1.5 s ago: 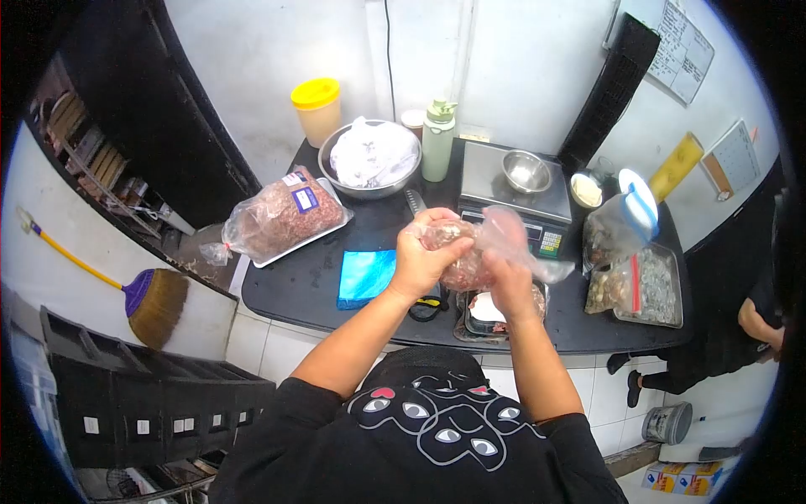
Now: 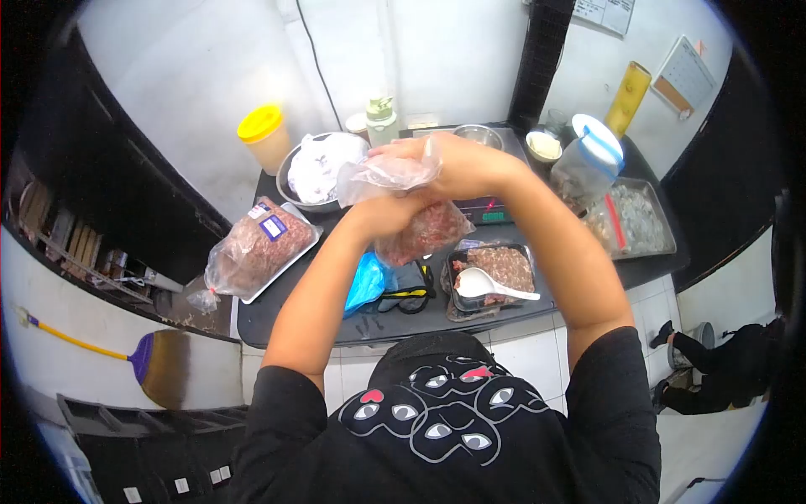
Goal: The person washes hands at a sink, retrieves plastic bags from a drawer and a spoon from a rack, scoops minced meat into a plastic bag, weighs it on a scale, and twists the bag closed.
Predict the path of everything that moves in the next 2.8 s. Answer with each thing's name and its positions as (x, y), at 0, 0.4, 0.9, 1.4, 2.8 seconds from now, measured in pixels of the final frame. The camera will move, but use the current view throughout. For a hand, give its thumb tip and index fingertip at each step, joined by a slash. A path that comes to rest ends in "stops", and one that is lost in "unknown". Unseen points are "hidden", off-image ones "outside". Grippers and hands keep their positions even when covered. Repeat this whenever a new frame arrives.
small clear plastic bag of minced meat: (422, 229) (424, 245) (441, 220) (418, 231) (443, 276)
left hand: (439, 195)/(431, 177) (435, 216)/(445, 208) (422, 191)/(436, 197) (410, 178)/(423, 203) (443, 239)/(450, 254)
right hand: (407, 191)/(374, 169) (396, 185)/(392, 185) (479, 183)/(443, 172) (444, 217)/(461, 153) (456, 161)/(447, 133)

